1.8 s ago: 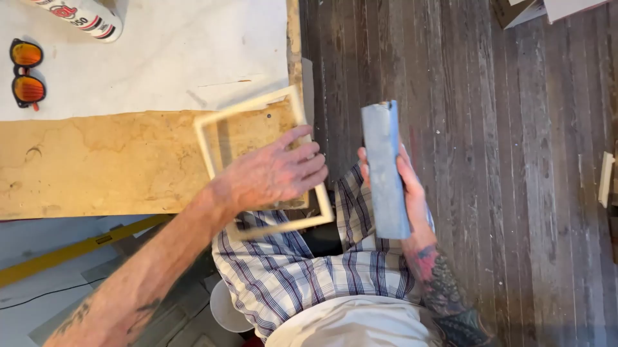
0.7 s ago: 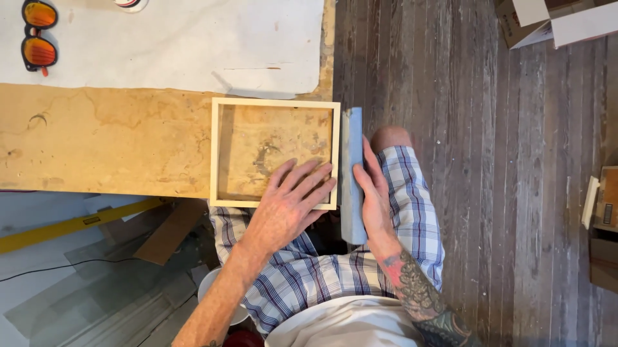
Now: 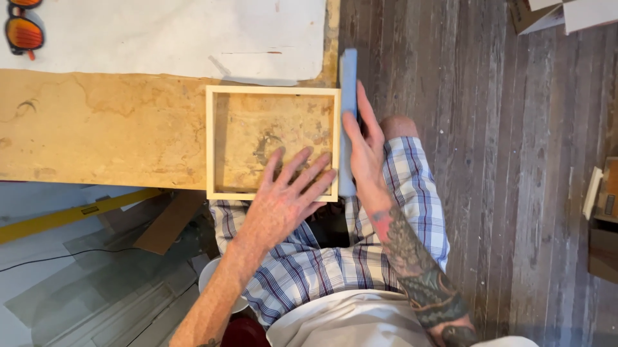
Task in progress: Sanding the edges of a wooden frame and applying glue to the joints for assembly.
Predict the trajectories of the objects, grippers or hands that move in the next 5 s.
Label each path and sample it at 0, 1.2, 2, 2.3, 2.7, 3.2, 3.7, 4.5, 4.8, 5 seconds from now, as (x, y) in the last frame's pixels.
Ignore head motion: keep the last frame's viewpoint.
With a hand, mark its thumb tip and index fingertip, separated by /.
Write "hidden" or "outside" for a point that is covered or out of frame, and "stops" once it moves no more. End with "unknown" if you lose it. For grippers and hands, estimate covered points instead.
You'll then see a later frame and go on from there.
blue sandpaper-wrapped sanding block: (348, 123) (341, 213) (345, 123) (341, 146) (340, 201) (340, 173) (345, 136) (416, 187) (414, 190) (417, 196)
left hand: (324, 201)/(336, 171) (319, 203)/(330, 171) (321, 203)/(331, 169) (319, 204)/(329, 169) (318, 203)/(328, 170) (318, 205)/(330, 170) (322, 205)/(330, 172) (420, 209)/(404, 170) (420, 206)/(404, 172) (427, 216)/(407, 174)
right hand: (343, 115)/(357, 85) (340, 204)/(351, 170) (343, 112)/(355, 82) (339, 136)/(352, 106) (337, 191)/(348, 159) (337, 163)/(351, 132) (344, 128)/(356, 98) (408, 191)/(441, 145) (415, 187)/(430, 149) (426, 181)/(427, 153)

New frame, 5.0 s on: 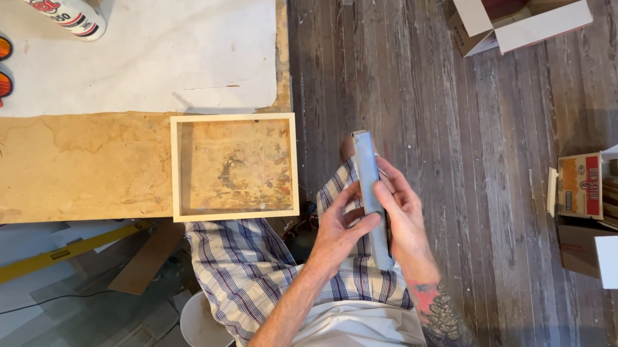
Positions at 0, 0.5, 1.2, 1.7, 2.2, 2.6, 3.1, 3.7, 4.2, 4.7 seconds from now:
blue sandpaper-wrapped sanding block: (372, 200) (359, 207) (358, 222) (365, 233) (368, 244) (369, 246) (370, 253) (369, 239) (371, 227) (364, 219)
left hand: (381, 217)/(363, 182) (373, 234)/(358, 197) (369, 232)/(366, 210) (361, 250)/(355, 210) (365, 265)/(360, 231) (368, 267)/(360, 226) (364, 270)/(369, 252) (375, 227)/(356, 187) (367, 217)/(370, 196) (362, 208)/(355, 186)
right hand: (376, 185)/(377, 161) (375, 191)/(377, 170) (372, 208)/(380, 188) (413, 215)/(415, 184) (432, 236)/(440, 222) (427, 223)/(432, 209) (412, 220)/(412, 209) (393, 206)/(392, 185) (392, 205)/(392, 177) (384, 200)/(380, 196)

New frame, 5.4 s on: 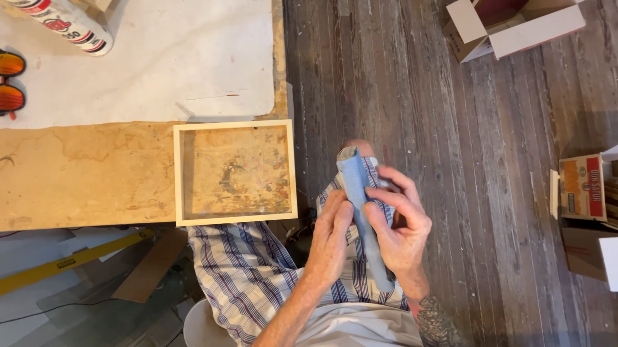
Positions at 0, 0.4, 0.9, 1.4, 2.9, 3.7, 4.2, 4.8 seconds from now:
light wooden frame: (235, 173) (235, 173) (235, 173) (234, 170) (229, 171) (233, 169) (234, 171) (287, 191)
blue sandpaper-wrapped sanding block: (364, 218) (338, 212) (342, 213) (301, 178) (301, 220) (294, 147) (323, 86) (370, 155)
left hand: (346, 201)/(369, 196) (330, 200)/(342, 194) (346, 204)/(334, 185) (286, 221)/(294, 186) (284, 222)/(289, 186) (289, 224)/(289, 180) (266, 227)/(287, 200) (284, 282)/(298, 276)
right hand: (366, 206)/(367, 193) (333, 224)/(344, 189) (338, 220)/(345, 191) (298, 172)/(307, 151) (298, 216)/(310, 190) (294, 160)/(297, 132) (321, 85)/(329, 55) (369, 157)/(381, 132)

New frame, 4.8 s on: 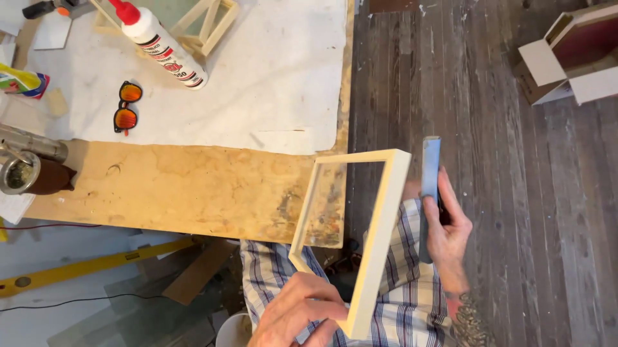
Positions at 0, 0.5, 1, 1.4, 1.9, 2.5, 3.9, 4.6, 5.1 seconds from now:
light wooden frame: (348, 227) (308, 215) (292, 177) (290, 174) (287, 175) (308, 185) (315, 168) (316, 166) (338, 154)
blue sandpaper-wrapped sanding block: (429, 198) (424, 204) (427, 214) (432, 216) (431, 217) (391, 224) (342, 193) (341, 195) (382, 210)
left hand: (336, 317)/(350, 314) (325, 304)/(330, 294) (322, 234)/(334, 209) (324, 227)/(332, 225) (321, 146)/(335, 142) (347, 209)/(339, 181) (340, 317)/(375, 276) (260, 129)/(233, 61) (357, 244)/(368, 226)
right hand: (427, 199)/(442, 175) (423, 206)/(437, 180) (428, 216)/(440, 194) (432, 218)/(444, 196) (431, 218)/(443, 193) (397, 222)/(382, 207) (347, 243)/(328, 220) (333, 234)/(324, 222) (361, 232)/(359, 220)

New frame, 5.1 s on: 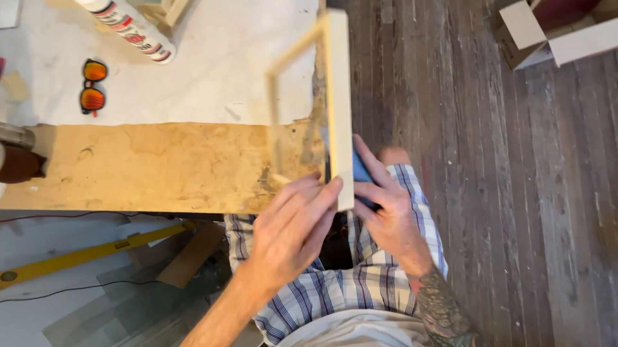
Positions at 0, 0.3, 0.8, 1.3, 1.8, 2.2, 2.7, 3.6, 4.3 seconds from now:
light wooden frame: (309, 116) (278, 170) (273, 174) stops
blue sandpaper-wrapped sanding block: (359, 173) (392, 203) (353, 206) (335, 221) (336, 222) (334, 215) (335, 203) (334, 205) (332, 171)
left hand: (333, 205)/(341, 184) (310, 229)/(329, 216) (320, 220)/(327, 211) (319, 220)/(322, 200) (316, 222)/(322, 199) (318, 220)/(320, 201) (318, 222)/(321, 202) (317, 220)/(323, 200) (313, 223)/(323, 200)
right hand: (340, 197)/(337, 185) (385, 209)/(406, 172) (359, 197)/(369, 175) (331, 215)/(346, 190) (334, 219)/(347, 194) (332, 208)/(345, 183) (330, 196)/(344, 170) (333, 203)/(343, 175) (330, 171)/(340, 144)

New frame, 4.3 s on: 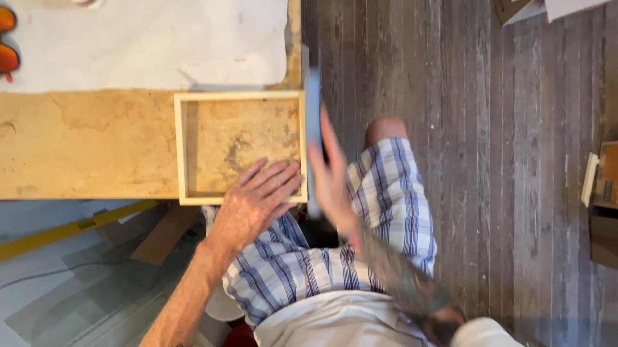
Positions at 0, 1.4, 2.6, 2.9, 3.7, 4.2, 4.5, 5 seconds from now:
blue sandpaper-wrapped sanding block: (313, 143) (315, 196) (311, 94) (313, 198) (315, 191) (314, 210) (311, 111) (309, 152)
right hand: (310, 143)/(322, 110) (311, 194)/(322, 160) (307, 92)/(320, 58) (310, 197)/(322, 163) (310, 192)/(321, 157) (310, 214)/(321, 179) (309, 118)/(320, 86) (308, 159)/(317, 127)

